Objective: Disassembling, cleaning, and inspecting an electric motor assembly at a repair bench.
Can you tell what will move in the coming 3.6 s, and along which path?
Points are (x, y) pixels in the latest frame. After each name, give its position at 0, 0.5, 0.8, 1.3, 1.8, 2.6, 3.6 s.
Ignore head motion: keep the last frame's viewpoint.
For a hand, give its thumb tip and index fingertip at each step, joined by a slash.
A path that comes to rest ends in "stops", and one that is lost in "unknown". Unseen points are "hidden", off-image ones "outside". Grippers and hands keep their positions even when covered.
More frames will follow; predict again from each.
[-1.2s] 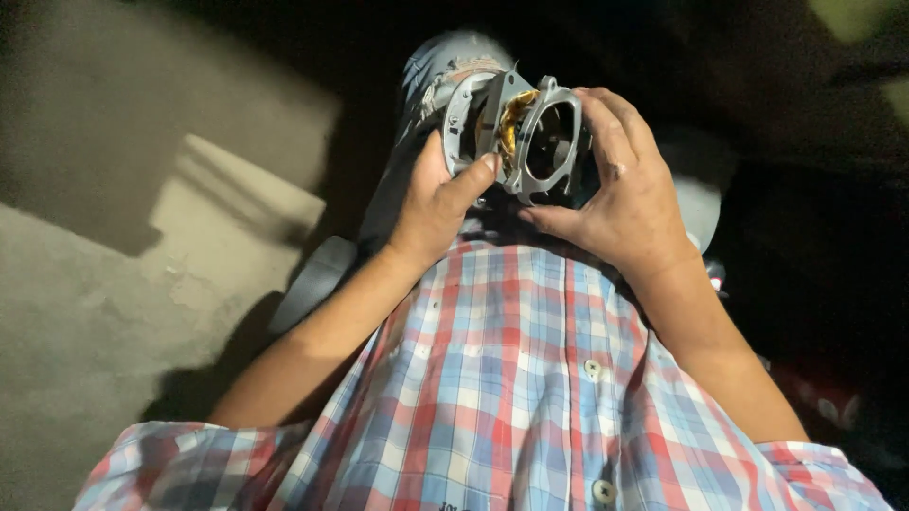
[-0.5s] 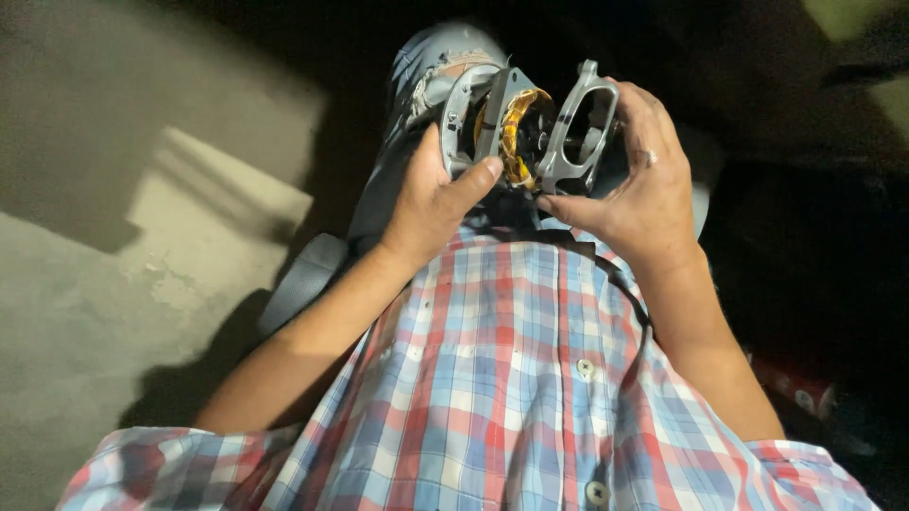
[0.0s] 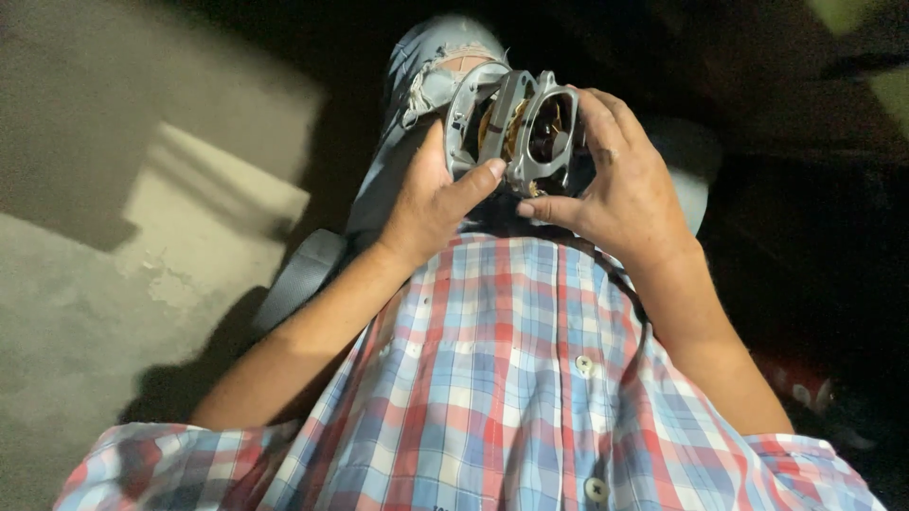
electric motor with copper windings and cord: (490, 125) (491, 130) (493, 130) (492, 130) (523, 140) (545, 170) outside
silver metal motor end bracket: (548, 133) (537, 136) (539, 137) (540, 142) (568, 169) (556, 215) outside
left hand: (497, 160)/(490, 115) (479, 146)/(491, 128) (485, 149)/(489, 131) (522, 176)/(498, 107) (535, 203)/(513, 112) (547, 242)/(517, 121) outside
right hand: (520, 212)/(571, 87) (511, 213)/(552, 89) (511, 213)/(552, 85) (521, 221)/(570, 85) (601, 165)/(615, 98) (551, 244)/(579, 129) unknown

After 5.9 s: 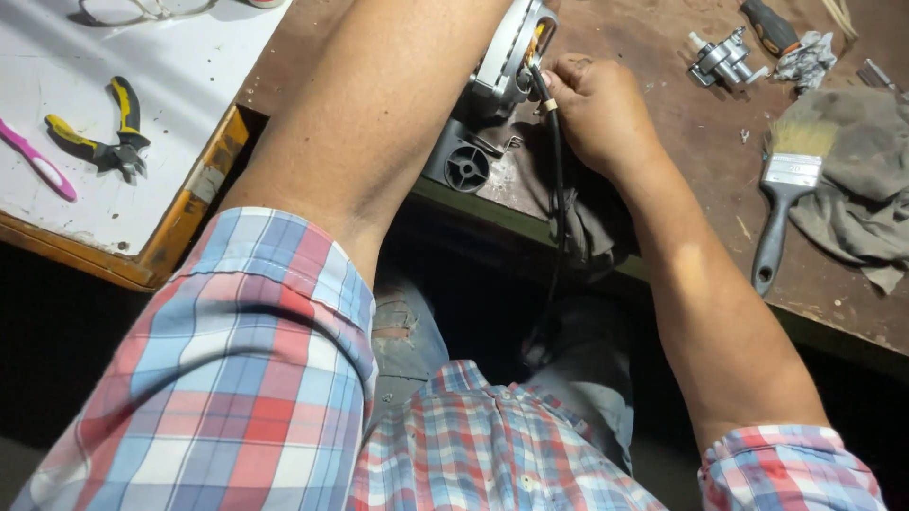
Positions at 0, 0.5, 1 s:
left hand: (465, 62)/(433, 71) (428, 85)/(395, 101) unknown
right hand: (542, 77)/(559, 103) (536, 92)/(548, 109) (553, 100)/(550, 76)

